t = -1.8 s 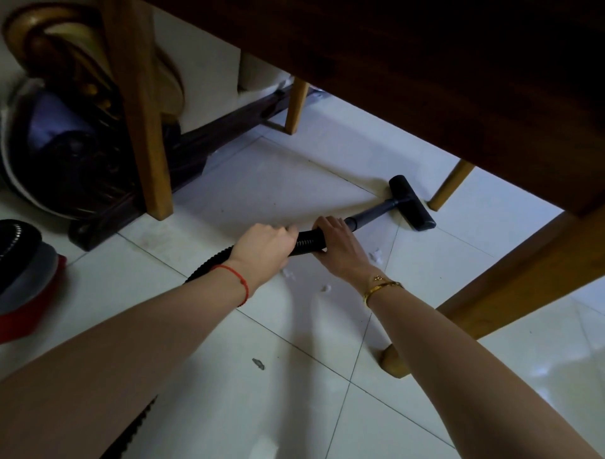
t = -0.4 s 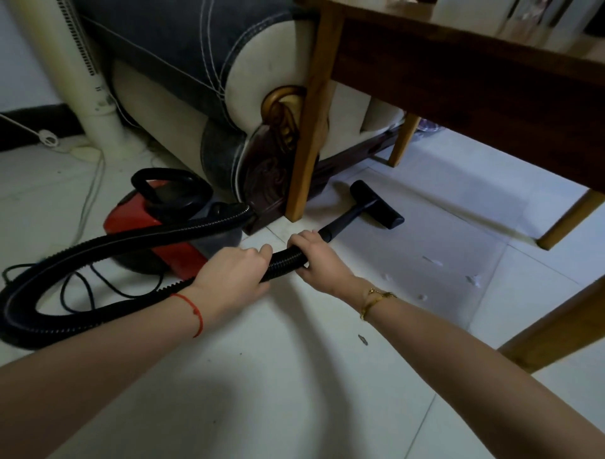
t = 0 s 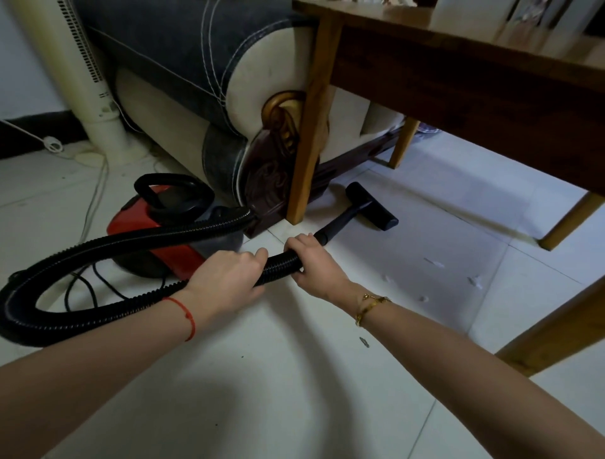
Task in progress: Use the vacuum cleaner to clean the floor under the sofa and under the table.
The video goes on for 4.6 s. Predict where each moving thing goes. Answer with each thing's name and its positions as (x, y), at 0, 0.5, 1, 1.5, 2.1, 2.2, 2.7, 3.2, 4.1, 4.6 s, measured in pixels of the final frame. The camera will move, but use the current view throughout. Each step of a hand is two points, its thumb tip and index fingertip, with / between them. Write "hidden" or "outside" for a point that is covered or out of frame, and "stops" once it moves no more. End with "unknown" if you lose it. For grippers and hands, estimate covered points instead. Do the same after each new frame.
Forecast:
black vacuum hose with floor nozzle: (324, 235) (377, 211) (405, 203) (386, 202) (330, 225) (321, 232) (288, 257) (308, 240) (404, 213) (425, 220)
left hand: (266, 274)/(261, 259) (329, 237)/(328, 224) (360, 223)/(364, 215) (341, 224)/(343, 213) (284, 259)/(283, 248) (275, 269)/(273, 257) (228, 301)/(225, 283) (249, 276)/(246, 259) (355, 229)/(356, 217) (369, 232)/(372, 222)
right hand: (292, 265)/(288, 255) (349, 242)/(347, 231) (382, 231)/(378, 220) (362, 227)/(359, 218) (308, 257)/(302, 246) (300, 265)/(293, 255) (263, 289)/(254, 279) (280, 270)/(275, 258) (374, 236)/(375, 224) (392, 240)/(394, 230)

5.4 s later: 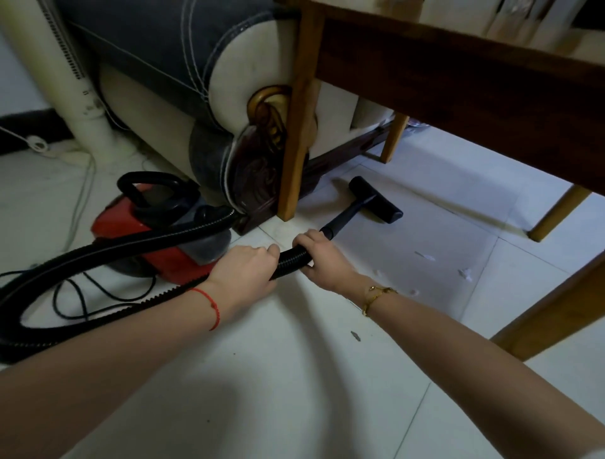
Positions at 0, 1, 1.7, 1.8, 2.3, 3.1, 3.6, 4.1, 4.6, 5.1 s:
black vacuum hose with floor nozzle: (330, 231) (296, 217) (307, 196) (326, 186) (421, 144) (323, 147) hidden hidden (311, 126) (302, 101)
left hand: (278, 266)/(274, 253) (288, 213)/(253, 209) (284, 126)/(209, 132) (307, 120)/(242, 123) (432, 104)/(386, 111) (323, 55)/(258, 83) unknown
right hand: (298, 262)/(296, 251) (293, 244)/(287, 225) (303, 255)/(286, 226) (322, 232)/(306, 212) (415, 182)/(398, 164) (329, 209)/(300, 188) unknown

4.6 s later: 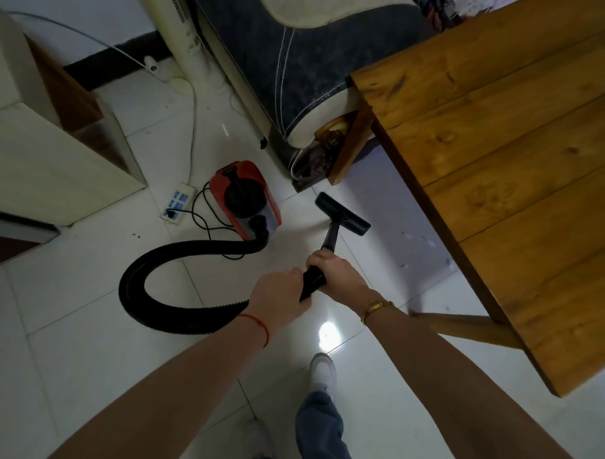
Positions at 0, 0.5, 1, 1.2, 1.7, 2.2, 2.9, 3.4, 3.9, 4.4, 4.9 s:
black vacuum hose with floor nozzle: (314, 278) (314, 265) (265, 342) (254, 370) (294, 357) (368, 295) (366, 292) (318, 367) (307, 400) (374, 346) (404, 321)
left hand: (310, 286)/(297, 279) (311, 271)/(298, 264) (247, 353)/(245, 342) (234, 381)/(235, 366) (277, 365)/(276, 349) (355, 300)/(352, 287) (354, 296)/(352, 284) (301, 374)/(302, 356) (289, 409)/(292, 386) (360, 351)/(361, 335) (393, 324)/(391, 311)
right hand: (313, 282)/(311, 270) (313, 270)/(312, 259) (268, 341)/(271, 329) (258, 368)/(262, 356) (297, 355)/(299, 341) (365, 299)/(365, 286) (364, 296)/(365, 287) (315, 368)/(318, 357) (306, 399)/(310, 384) (370, 347)/(372, 335) (398, 325)/(400, 314)

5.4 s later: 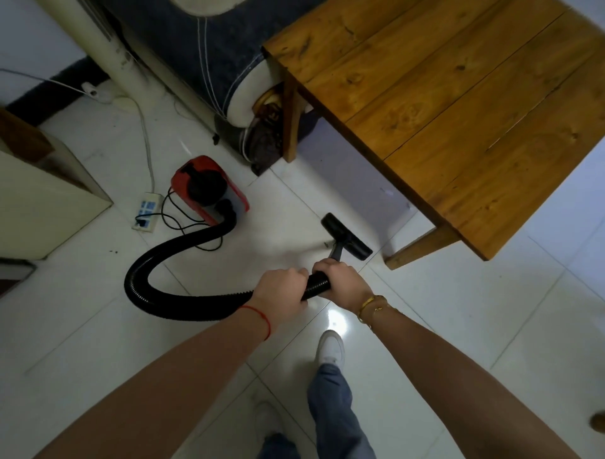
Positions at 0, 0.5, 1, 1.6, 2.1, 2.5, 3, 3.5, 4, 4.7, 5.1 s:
black vacuum hose with floor nozzle: (318, 283) (255, 348) (233, 333) (262, 232) (272, 213) (265, 255) (287, 348) (351, 399) (462, 393) (563, 333) (544, 358)
red and black vacuum cleaner body: (208, 190) (208, 190) (208, 190) (208, 190) (208, 190) (208, 190) (208, 190) (211, 200) (227, 206) (276, 221) (272, 221)
left hand: (303, 288)/(302, 275) (236, 359)/(235, 342) (212, 346)/(210, 331) (251, 237)/(244, 229) (264, 219)/(256, 211) (251, 257)/(251, 252) (269, 355)/(271, 346) (336, 408)/(339, 395) (457, 406)/(452, 392) (568, 345)/(565, 337) (549, 368)/(547, 362)
right hand: (316, 290)/(316, 280) (253, 352)/(256, 342) (241, 333)/(236, 324) (266, 236)/(262, 229) (276, 220)/(273, 211) (271, 260)/(271, 253) (290, 352)/(293, 342) (352, 401)/(354, 390) (454, 396)/(455, 386) (550, 335)/(547, 327) (531, 357)/(527, 349)

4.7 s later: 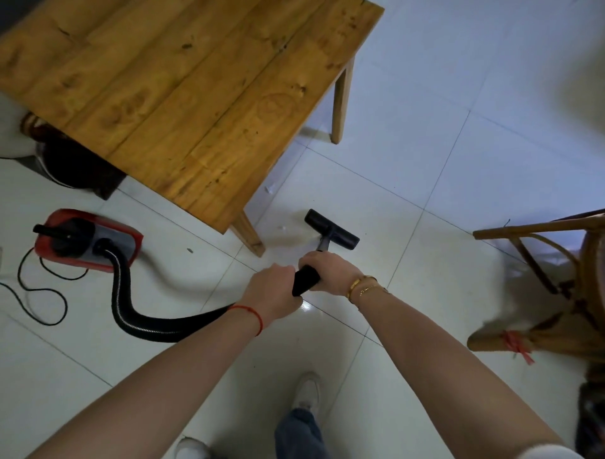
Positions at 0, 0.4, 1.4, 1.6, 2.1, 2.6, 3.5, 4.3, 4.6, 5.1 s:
black vacuum hose with floor nozzle: (306, 278) (283, 309) (271, 441) (291, 424) (333, 322) (370, 219) (351, 279) (353, 311) (356, 272) (335, 232)
red and black vacuum cleaner body: (89, 241) (87, 242) (99, 266) (104, 267) (109, 260) (120, 259) stops
left hand: (295, 290)/(291, 283) (270, 319)/(264, 314) outside (277, 455)/(273, 450) (329, 341)/(322, 332) (372, 230)/(363, 226) (354, 291)/(342, 286) (359, 326)/(344, 322) (369, 280)/(351, 285) (337, 246)/(331, 244)
right hand: (308, 283)/(307, 276) (286, 311)/(285, 304) (275, 432)/(273, 425) (291, 418)/(290, 409) (330, 322)/(330, 318) (368, 225)/(365, 222) (350, 281)/(345, 275) (347, 305)/(343, 300) (351, 268)/(348, 264) (332, 231)/(331, 226)

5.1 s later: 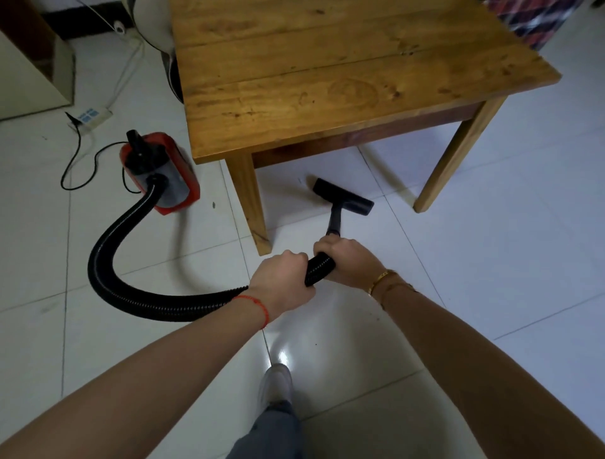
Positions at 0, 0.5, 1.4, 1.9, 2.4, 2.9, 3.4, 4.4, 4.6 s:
black vacuum hose with floor nozzle: (320, 266) (327, 237) (294, 254) (299, 265) (312, 233) (337, 201) (338, 197) (314, 247) (324, 239)
left hand: (306, 280)/(301, 272) (315, 248)/(313, 241) (285, 269)/(280, 262) (290, 279)/(286, 273) (301, 243)/(298, 239) (324, 207)/(323, 202) (327, 205)/(325, 199) (303, 255)/(301, 247) (313, 247)/(311, 239)
right hand: (320, 265)/(324, 259) (327, 238)/(327, 230) (301, 249)/(298, 242) (306, 257)/(302, 249) (315, 229)/(314, 223) (339, 200)/(339, 190) (340, 196)/(339, 187) (322, 248)/(328, 242) (330, 241)/(336, 233)

